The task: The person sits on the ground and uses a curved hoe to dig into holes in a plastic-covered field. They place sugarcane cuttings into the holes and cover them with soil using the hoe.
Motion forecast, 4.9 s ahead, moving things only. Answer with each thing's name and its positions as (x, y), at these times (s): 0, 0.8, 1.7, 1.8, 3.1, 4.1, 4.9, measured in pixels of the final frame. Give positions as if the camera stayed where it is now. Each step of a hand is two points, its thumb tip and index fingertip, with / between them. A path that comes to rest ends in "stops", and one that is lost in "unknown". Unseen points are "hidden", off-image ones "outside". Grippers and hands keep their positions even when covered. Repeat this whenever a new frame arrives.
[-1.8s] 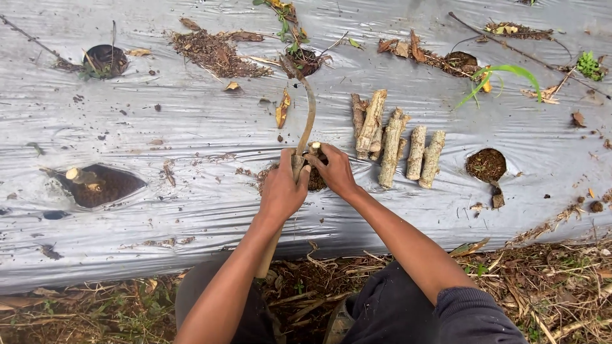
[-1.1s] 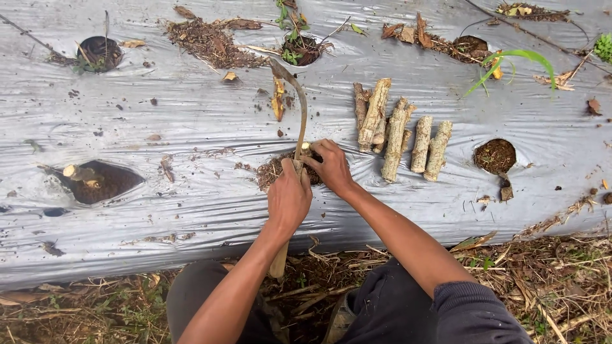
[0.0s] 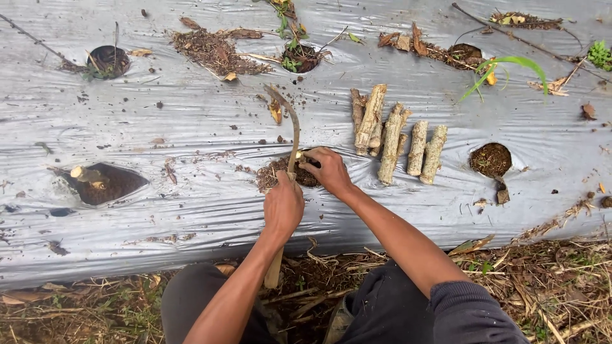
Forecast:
curved sickle-like hoe with wooden handle: (290, 176) (244, 157) (285, 185) (280, 178) (221, 146) (218, 142) (219, 148)
left hand: (297, 186)/(292, 185) (255, 161)/(253, 160) (293, 186)/(289, 185) (290, 181)/(287, 178) (235, 136)/(239, 139) (232, 137)/(233, 139) (235, 144)/(236, 150)
right hand: (300, 167)/(302, 156) (331, 159)/(330, 153) (305, 167)/(305, 161) (306, 167)/(305, 161) (324, 162)/(320, 155) (305, 162)/(304, 162) (318, 163)/(316, 158)

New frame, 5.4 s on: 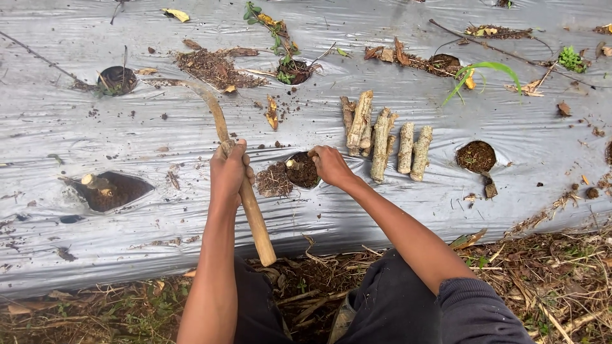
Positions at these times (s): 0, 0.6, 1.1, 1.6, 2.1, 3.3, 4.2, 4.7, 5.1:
right hand: (314, 161)/(312, 158) (307, 174)/(304, 170) (298, 181)/(291, 179) (298, 183)/(290, 174) (292, 186)/(288, 171) (307, 180)/(299, 170) (307, 160)/(308, 155) (311, 164)/(306, 154) (311, 171)/(310, 162)

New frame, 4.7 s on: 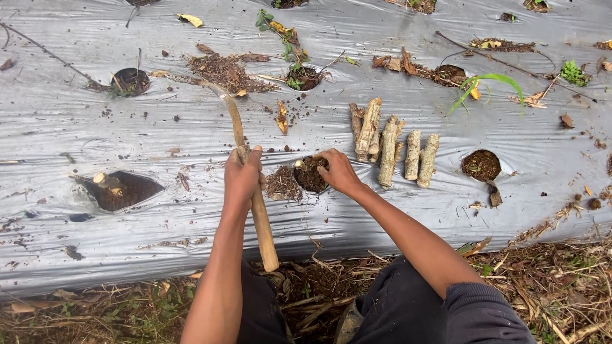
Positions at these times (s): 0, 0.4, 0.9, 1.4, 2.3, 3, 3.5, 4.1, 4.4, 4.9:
curved sickle-like hoe with wooden handle: (243, 153) (243, 152) (243, 154) (246, 155) (252, 154) (256, 153) (253, 154) (277, 150) (319, 156) (346, 163)
left hand: (257, 149)/(258, 158) (257, 148)/(257, 156) (257, 149)/(257, 157) (260, 152)/(261, 158) (266, 154)/(265, 162) (270, 151)/(269, 157) (268, 153)/(267, 159) (290, 148)/(293, 153) (334, 157)/(334, 157) (355, 165)/(342, 158)
right hand: (320, 169)/(315, 159) (319, 176)/(318, 167) (311, 178)/(312, 162) (305, 175)/(303, 164) (302, 179)/(299, 169) (302, 175)/(298, 170) (308, 186)/(309, 168) (334, 168)/(333, 162) (391, 150)/(392, 147) (412, 218)/(422, 190)

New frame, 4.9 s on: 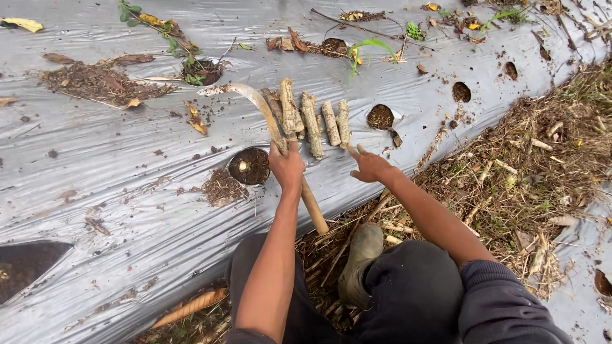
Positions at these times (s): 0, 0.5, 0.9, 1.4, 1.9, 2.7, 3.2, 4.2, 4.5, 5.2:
curved sickle-like hoe with wooden handle: (282, 145) (285, 147) (287, 147) (295, 147) (321, 144) (306, 144) (280, 144) (376, 112) (372, 108) (423, 65)
left hand: (292, 145)/(275, 142) (298, 146)/(296, 144) (300, 146)/(296, 142) (309, 146)/(306, 147) (333, 141)/(331, 142) (318, 139)/(316, 140) (291, 142)/(290, 145) (387, 111)/(380, 116) (382, 110)/(369, 110) (434, 62)/(430, 66)
right hand: (349, 176)/(348, 151) (345, 186)/(348, 154) (356, 196)/(370, 173) (373, 216)/(375, 196) (448, 210)/(449, 207) (383, 157)/(384, 149) (359, 120)/(347, 112) (342, 122)/(332, 114) (340, 124)/(333, 111) (349, 117)/(339, 110)

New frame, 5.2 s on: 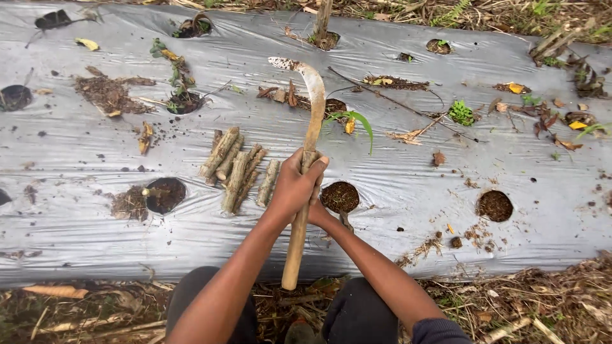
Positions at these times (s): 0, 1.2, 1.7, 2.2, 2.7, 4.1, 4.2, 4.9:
curved sickle-like hoe with wooden handle: (309, 161) (304, 173) (309, 224) (318, 238) (319, 241) (316, 238) (320, 235) (327, 242)
short pale knobby cane cutting: hidden (347, 221) (364, 215) (359, 226) stops
left hand: (324, 162)/(325, 165) (314, 166)/(316, 174) (315, 219)/(320, 230) (322, 229)/(325, 247) (325, 238)/(323, 253) (324, 232)/(319, 250) (329, 231)/(325, 247) (336, 239)/(330, 255)
right hand: (288, 185)/(292, 174) (342, 237)/(350, 216) (371, 231)/(370, 212) (369, 244)/(365, 228) stops

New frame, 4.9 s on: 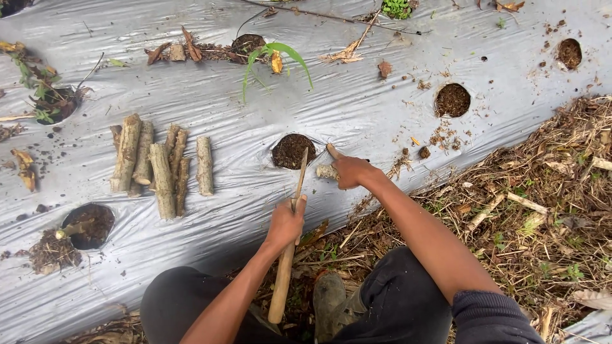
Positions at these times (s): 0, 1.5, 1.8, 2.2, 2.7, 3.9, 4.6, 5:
curved sickle-like hoe with wooden handle: (295, 204) (291, 208) (274, 199) (286, 202) (272, 197) (289, 215) (289, 213) (286, 205)
left hand: (302, 198)/(302, 215) (300, 207)/(295, 219) (278, 189)/(282, 211) (297, 196)/(293, 213) (280, 189)/(282, 206) (294, 211)/(297, 228) (301, 212)/(298, 224) (294, 201)/(295, 216)

